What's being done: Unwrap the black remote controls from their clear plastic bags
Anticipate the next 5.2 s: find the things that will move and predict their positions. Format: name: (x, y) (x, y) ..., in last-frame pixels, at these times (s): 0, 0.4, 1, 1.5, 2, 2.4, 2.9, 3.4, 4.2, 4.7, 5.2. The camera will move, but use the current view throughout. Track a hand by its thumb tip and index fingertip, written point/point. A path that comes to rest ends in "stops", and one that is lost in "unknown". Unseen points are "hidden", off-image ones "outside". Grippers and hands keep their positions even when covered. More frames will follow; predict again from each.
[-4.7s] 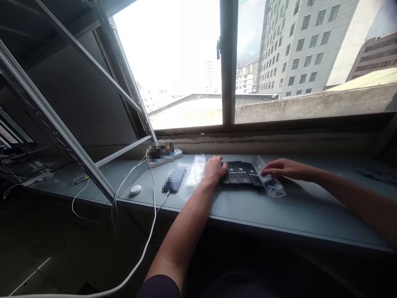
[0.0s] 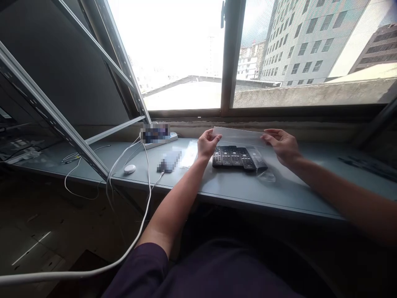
clear plastic bag: (238, 134) (236, 137) (237, 147) (238, 148) (239, 145) (238, 144) (240, 143) (239, 145) (239, 144) stops
left hand: (221, 135)/(216, 130) (220, 133)/(213, 130) (234, 150)/(235, 141) (235, 149)/(239, 147) (231, 144)/(235, 143) (231, 143)/(234, 142) (233, 144)/(236, 143) (233, 145)/(236, 144) (231, 146)/(236, 144) (233, 146)/(238, 145) (232, 144)/(233, 143)
right hand: (260, 134)/(265, 132) (257, 137)/(263, 133) (247, 147)/(245, 138) (245, 149)/(241, 150) (245, 149)/(240, 146) (244, 152)/(238, 148) (245, 150)/(239, 142) (245, 150)/(239, 144) (245, 152)/(241, 146) (245, 152)/(238, 149) (245, 152)/(239, 144)

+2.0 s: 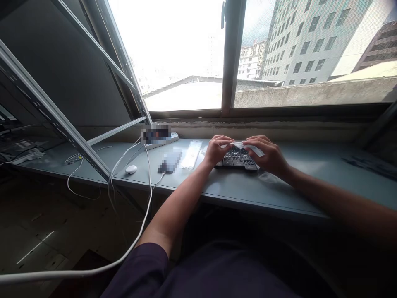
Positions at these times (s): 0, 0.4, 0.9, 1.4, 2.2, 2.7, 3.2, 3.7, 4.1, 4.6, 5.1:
clear plastic bag: (240, 146) (239, 145) (241, 143) (240, 145) (240, 145) (241, 143) (241, 142) (237, 142) (237, 141) (229, 142) (227, 142)
left hand: (232, 145)/(236, 144) (232, 143)/(235, 142) (234, 144)/(237, 143) (234, 145)/(237, 144) (232, 146)/(237, 144) (234, 147)/(239, 145) (233, 144)/(234, 144) (228, 140)/(229, 139) (228, 142)/(229, 130) (211, 132)/(218, 129) (205, 131)/(208, 130)
right hand: (247, 149)/(241, 146) (245, 152)/(239, 149) (246, 150)/(240, 142) (246, 151)/(240, 144) (247, 152)/(242, 147) (246, 153)/(239, 150) (246, 152)/(240, 145) (246, 153)/(240, 150) (243, 155)/(237, 147) (243, 157)/(235, 151) (241, 159)/(234, 153)

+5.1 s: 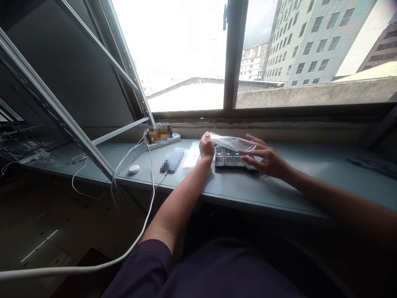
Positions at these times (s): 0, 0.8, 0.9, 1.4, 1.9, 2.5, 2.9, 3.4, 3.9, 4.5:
clear plastic bag: (230, 142) (229, 143) (229, 142) (225, 141) (224, 141) (220, 140) (211, 137) stops
black remote control: (251, 165) (251, 165) (251, 165) (251, 165) (251, 165) (251, 165) (251, 163) (254, 163) (251, 147) (254, 146)
left hand: (207, 132)/(210, 131) (215, 130)/(221, 140) (216, 131)/(219, 139) (207, 132)/(213, 135) (214, 130)/(223, 134) (218, 131)/(223, 135) (206, 131)/(207, 135) (209, 132)/(209, 136) (210, 135)/(210, 136) (211, 135)/(211, 136)
right hand: (243, 160)/(236, 153) (242, 162)/(235, 153) (242, 162)/(235, 153) (244, 159)/(236, 152) (243, 161)/(235, 154) (244, 158)/(237, 152) (246, 173)/(238, 155) (251, 174)/(241, 158) (258, 143)/(250, 146) (263, 136)/(256, 144)

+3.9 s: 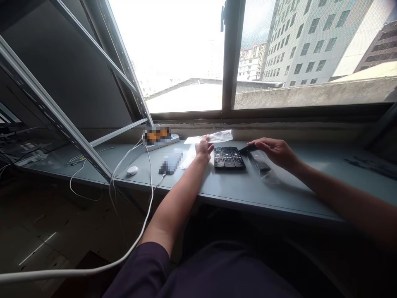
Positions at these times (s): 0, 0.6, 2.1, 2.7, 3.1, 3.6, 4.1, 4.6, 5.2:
black remote control: (249, 148) (252, 146) (265, 138) (261, 140) (262, 144) (264, 138) (257, 145) (253, 138) (247, 142)
left hand: (209, 135)/(209, 137) (209, 136)/(210, 136) (209, 137)/(210, 136) (210, 137)/(210, 136) (210, 137)/(210, 137) (209, 138)/(210, 137) (209, 138)/(210, 137) (198, 138)/(202, 137) (199, 138)/(204, 138)
right hand: (256, 144)/(249, 146) (261, 137)/(255, 144) (266, 135)/(256, 136) (261, 137)/(260, 138) (261, 137)/(258, 139) (257, 144)/(259, 136) (253, 145)/(254, 141) (253, 143)/(252, 141) (250, 146)/(252, 142)

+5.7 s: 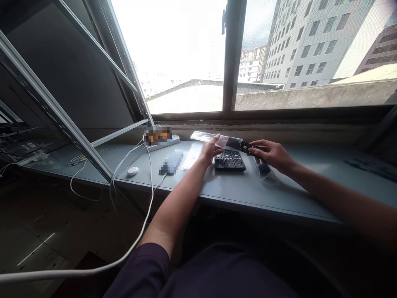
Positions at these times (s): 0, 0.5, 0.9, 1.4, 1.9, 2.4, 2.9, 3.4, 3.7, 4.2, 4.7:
black remote control: (243, 147) (239, 145) (236, 145) (234, 143) (234, 145) (235, 143) (229, 140) (225, 138) (225, 139) (218, 137) (215, 134)
left hand: (221, 135)/(222, 138) (227, 137)/(226, 137) (232, 141)/(228, 141) (231, 138)/(229, 140) (224, 134)/(221, 133) (218, 133)/(216, 132) (217, 134)/(216, 133) (215, 133)/(212, 133) (215, 133)/(212, 133) (226, 136)/(223, 137) (231, 138)/(226, 137)
right hand: (248, 150)/(248, 147) (247, 150)/(248, 148) (245, 153)/(247, 150) (245, 153)/(245, 147) (244, 154)/(245, 148) (245, 151)/(247, 146) (246, 148)/(248, 143) (247, 147)/(247, 146) (247, 149)/(244, 145) (247, 157)/(237, 149) (247, 155)/(237, 147)

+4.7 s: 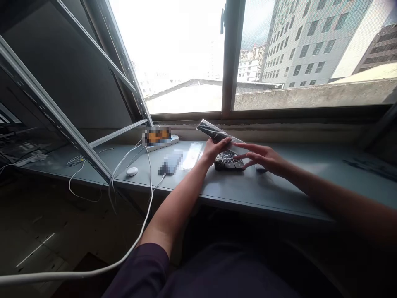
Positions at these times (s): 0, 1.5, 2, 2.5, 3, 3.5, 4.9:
clear plastic bag: (221, 138) (226, 143) (232, 146) (231, 143) (232, 143) (233, 141) (238, 144)
black remote control: (215, 134) (223, 140) (229, 143) (228, 141) (231, 142) (231, 140) (236, 142)
left hand: (231, 138)/(225, 137) (220, 131)/(224, 133) (226, 135)/(234, 136) (224, 134)/(232, 134) (224, 137)/(223, 136) (222, 137)/(221, 132) (230, 146)/(232, 134)
right hand: (246, 154)/(237, 147) (252, 142)/(237, 146) (246, 154)/(238, 161) (243, 157)/(236, 163) (244, 156)/(240, 162) (242, 156)/(240, 146) (252, 142)/(242, 149)

